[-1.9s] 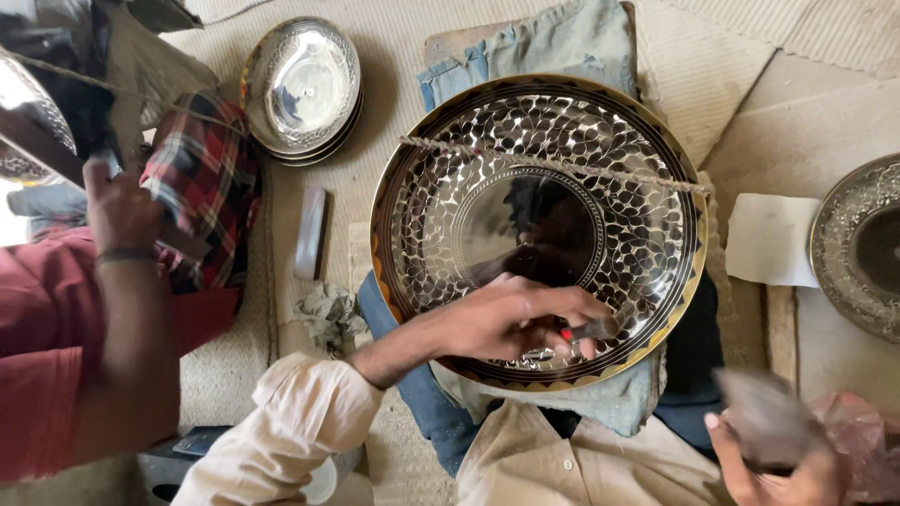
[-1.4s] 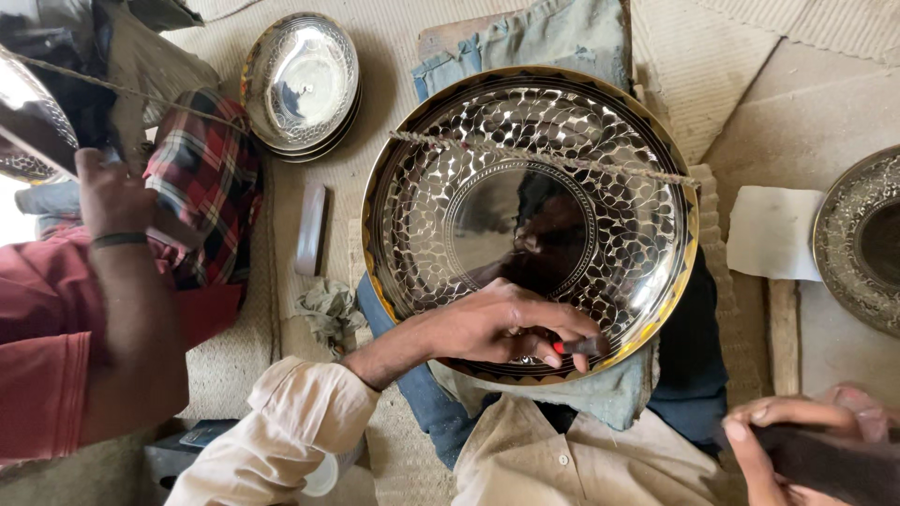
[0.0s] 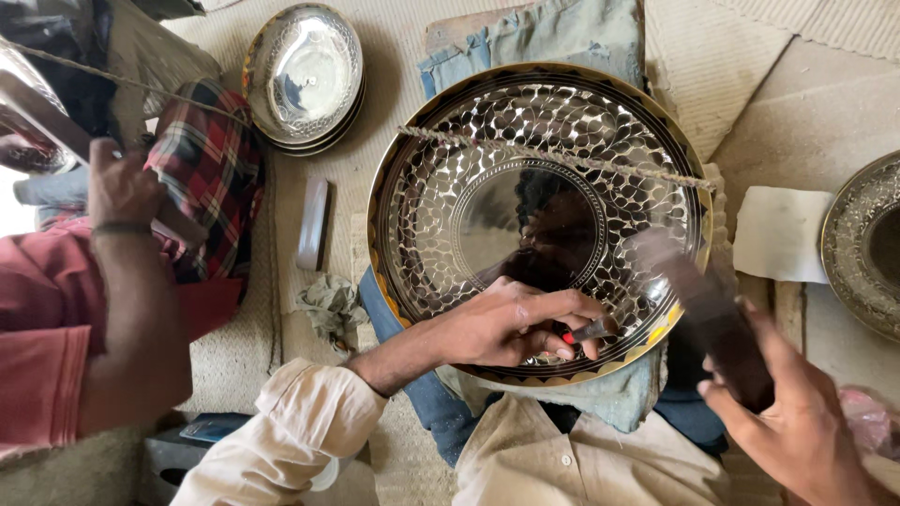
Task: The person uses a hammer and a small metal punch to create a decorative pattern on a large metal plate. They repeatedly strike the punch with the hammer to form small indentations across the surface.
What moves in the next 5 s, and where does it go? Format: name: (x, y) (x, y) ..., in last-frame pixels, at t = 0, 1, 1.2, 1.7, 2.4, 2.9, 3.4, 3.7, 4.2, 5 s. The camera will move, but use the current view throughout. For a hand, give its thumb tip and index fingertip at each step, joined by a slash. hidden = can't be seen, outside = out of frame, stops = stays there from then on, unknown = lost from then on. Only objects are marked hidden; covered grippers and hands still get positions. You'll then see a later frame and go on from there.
dark wooden hammer block: (710, 320) (755, 331) (744, 331) (759, 312) (718, 291) (651, 292) (699, 257) (659, 291) (700, 275) (670, 270)
small metal punch with red band: (585, 332) (582, 337) (581, 338) (575, 319) (569, 307) (566, 309) (568, 307) (567, 309) (568, 310) (547, 299)
left hand: (553, 344)/(600, 315) (551, 348)/(602, 318) (548, 347)/(598, 318) (546, 337)/(587, 299) (557, 328)/(577, 281) (551, 328)/(579, 286) (552, 328)/(576, 285) (549, 329)/(579, 286) (545, 332)/(579, 285) (554, 318)/(546, 273)
right hand: (713, 384)/(741, 296) (737, 394)/(763, 326) (733, 397)/(750, 330) (746, 357)/(804, 308) (749, 351)/(769, 280) (713, 335)/(708, 248) (723, 335)/(715, 246) (723, 336)/(709, 244) (736, 347)/(699, 258) (751, 315)/(707, 238)

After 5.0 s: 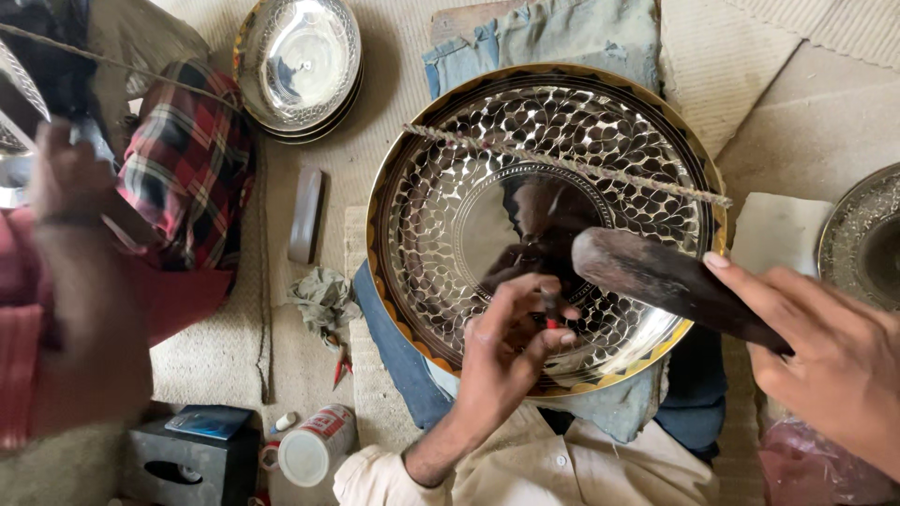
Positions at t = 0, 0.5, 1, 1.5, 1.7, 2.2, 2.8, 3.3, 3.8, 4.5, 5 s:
dark wooden hammer block: (678, 285) (651, 273) (690, 248) (652, 281) (653, 281) (664, 272) (658, 278) (675, 267) (813, 344) (665, 296) (644, 307)
small metal punch with red band: (551, 311) (564, 314) (555, 309) (556, 312) (556, 314) (558, 308) (559, 311) (562, 311) (520, 308) (546, 316) (542, 322)
left hand: (558, 330)/(552, 284) (565, 331)/(571, 291) (562, 322)/(555, 285) (566, 326)/(559, 285) (567, 325)/(558, 289) (564, 328)/(563, 288) (568, 328)/(565, 288) (569, 327)/(567, 287) (540, 328)/(516, 291) (551, 334)/(557, 292) (551, 332)/(548, 300)
right hand: (757, 334)/(719, 256) (748, 321)/(682, 245) (760, 293)/(734, 210) (736, 314)/(682, 235) (749, 315)/(691, 245) (752, 320)/(686, 257) (757, 327)/(683, 253) (744, 312)/(705, 244) (698, 341)/(730, 335) (726, 361)/(748, 277) (742, 321)/(662, 281)

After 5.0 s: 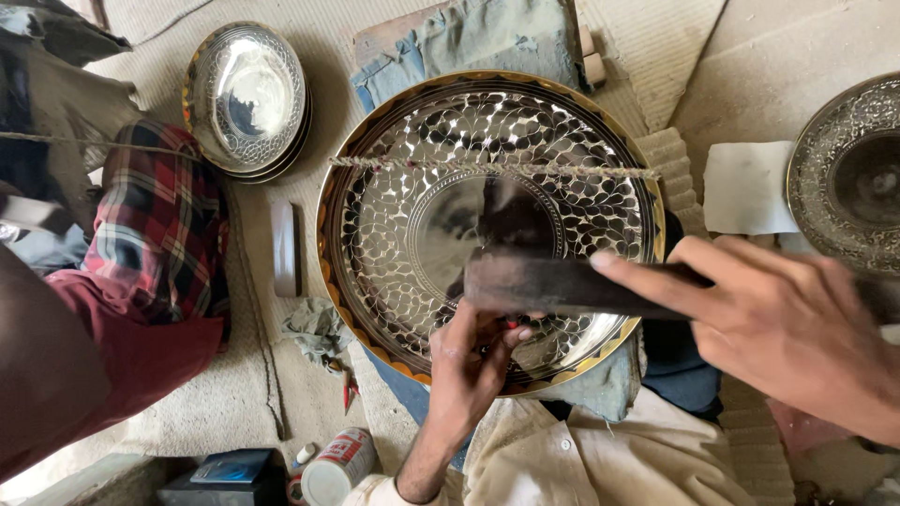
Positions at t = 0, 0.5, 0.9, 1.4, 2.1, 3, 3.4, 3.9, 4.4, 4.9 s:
dark wooden hammer block: (605, 288) (610, 250) (610, 244) (598, 272) (596, 274) (590, 264) (617, 231) (585, 249) (584, 271) (594, 273)
left hand: (522, 328)/(511, 298) (518, 327)/(514, 289) (519, 326)/(514, 291) (518, 329)/(520, 296) (516, 327)/(512, 297) (513, 325)/(506, 292) (501, 324)/(500, 293) (507, 324)/(500, 296) stops
right hand: (702, 285)/(614, 261) (693, 305)/(637, 220) (697, 294)/(637, 224) (701, 283)/(627, 233) (700, 282)/(624, 234) (700, 277)/(618, 237) (690, 271)/(662, 183) (690, 269)/(622, 217) (704, 271)/(615, 237) (705, 271)/(622, 244)

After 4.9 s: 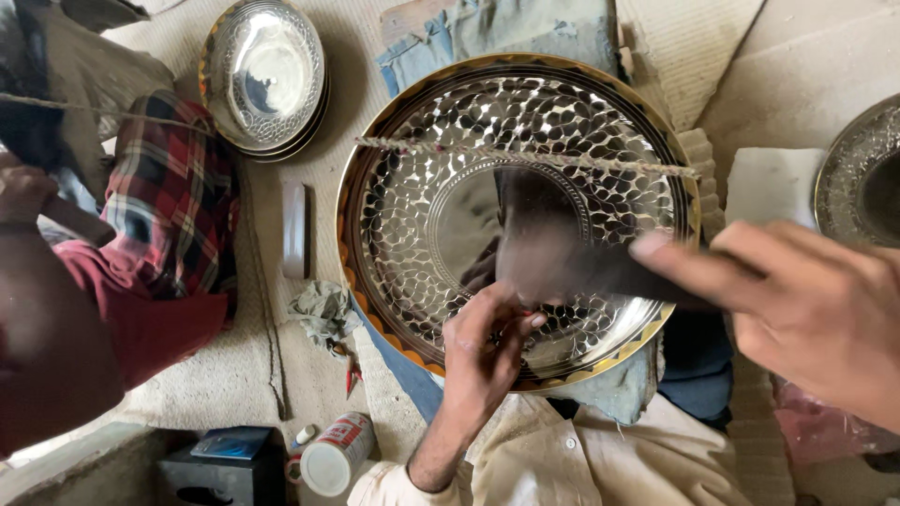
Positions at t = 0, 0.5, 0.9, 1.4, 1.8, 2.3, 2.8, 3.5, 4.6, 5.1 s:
dark wooden hammer block: (619, 274) (659, 244) (818, 282) (849, 372) (868, 416) (691, 328) (758, 320) (675, 326) (695, 324) (816, 370)
small metal punch with red band: (526, 306) (533, 297) (446, 290) (591, 318) (587, 344) (584, 339) (591, 339) (580, 337) (587, 332) (592, 326)
left hand: (529, 316)/(527, 287) (528, 317)/(533, 285) (469, 303)/(462, 270) (547, 328)/(614, 304) (535, 342)/(612, 332) (538, 342)/(613, 331) (541, 340)/(611, 328) (535, 340)/(611, 330) (531, 332)/(616, 316) (552, 328)/(621, 313)
right hand: (735, 279)/(653, 246) (726, 288)/(697, 206) (717, 314)/(765, 287) (739, 389)/(791, 377) (764, 383)/(776, 399) (728, 375)/(740, 333) (709, 362)/(761, 317) (742, 367)/(727, 314) (752, 370)/(757, 333) (704, 363)/(741, 350)

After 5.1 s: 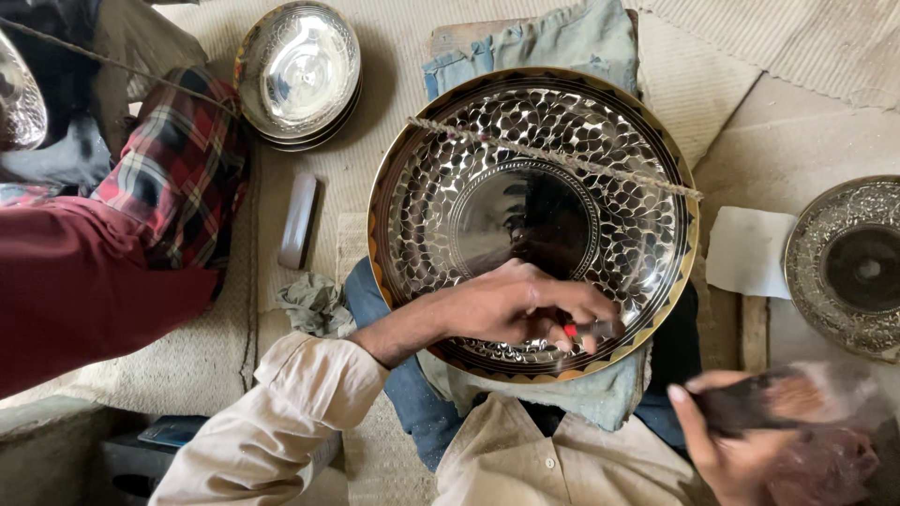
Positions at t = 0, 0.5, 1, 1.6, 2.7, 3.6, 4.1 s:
dark wooden hammer block: (780, 402) (680, 363) (808, 426) (764, 337) (681, 342) (780, 376) (684, 358)
left hand: (550, 330)/(619, 317) (534, 338)/(617, 330) (546, 331)/(616, 318) (546, 334)/(621, 311) (532, 337)/(617, 299) (548, 317)/(630, 315) (542, 322)/(623, 314)
right hand: (680, 389)/(715, 378) (690, 417)/(730, 380) (714, 413)/(766, 375) (706, 383)/(753, 339) (733, 394)/(723, 331) (701, 409)/(783, 383) (704, 409)/(730, 386)

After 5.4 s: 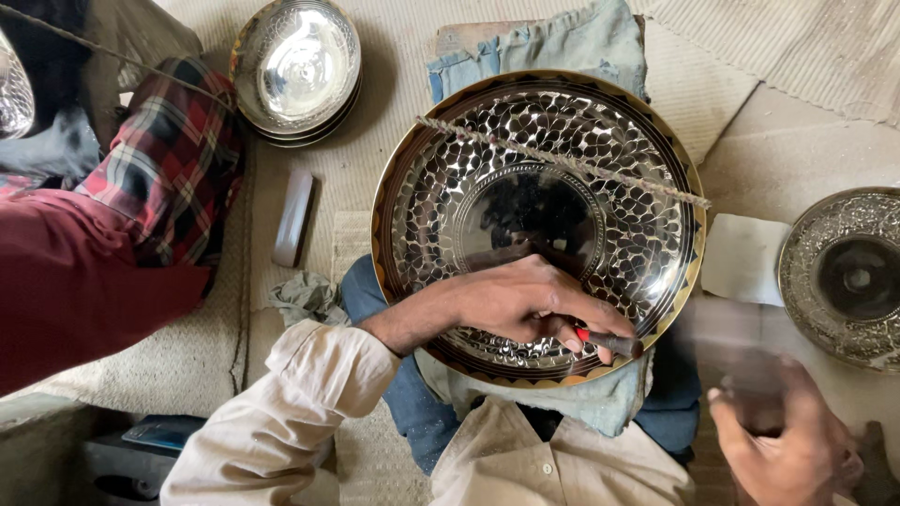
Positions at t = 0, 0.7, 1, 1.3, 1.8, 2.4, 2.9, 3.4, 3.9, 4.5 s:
dark wooden hammer block: (738, 363) (818, 394) (750, 366) (790, 448) outside (706, 417) (781, 477) (706, 418) (798, 453) (775, 446)
small metal punch with red band: (607, 340) (608, 327) (613, 339) (621, 345) (617, 378) (615, 376) (617, 378) (615, 373) (625, 364) (626, 342)
left hand: (541, 325)/(630, 326) (546, 323)/(630, 316) (571, 333)/(644, 326) (585, 358)/(652, 345) (581, 378)/(642, 378) (583, 375)/(645, 378) (582, 375)/(642, 382) (583, 378)/(646, 383) (587, 369)/(651, 370) (565, 341)/(644, 338)
right hand: (722, 392)/(778, 350) (720, 395)/(768, 395) (713, 400)/(741, 382) (677, 420)/(716, 402) (732, 450)/(775, 448) (716, 444)/(769, 439) (729, 434)/(776, 428) (731, 434)/(771, 426) (730, 437)/(763, 425) (708, 442)/(753, 433)

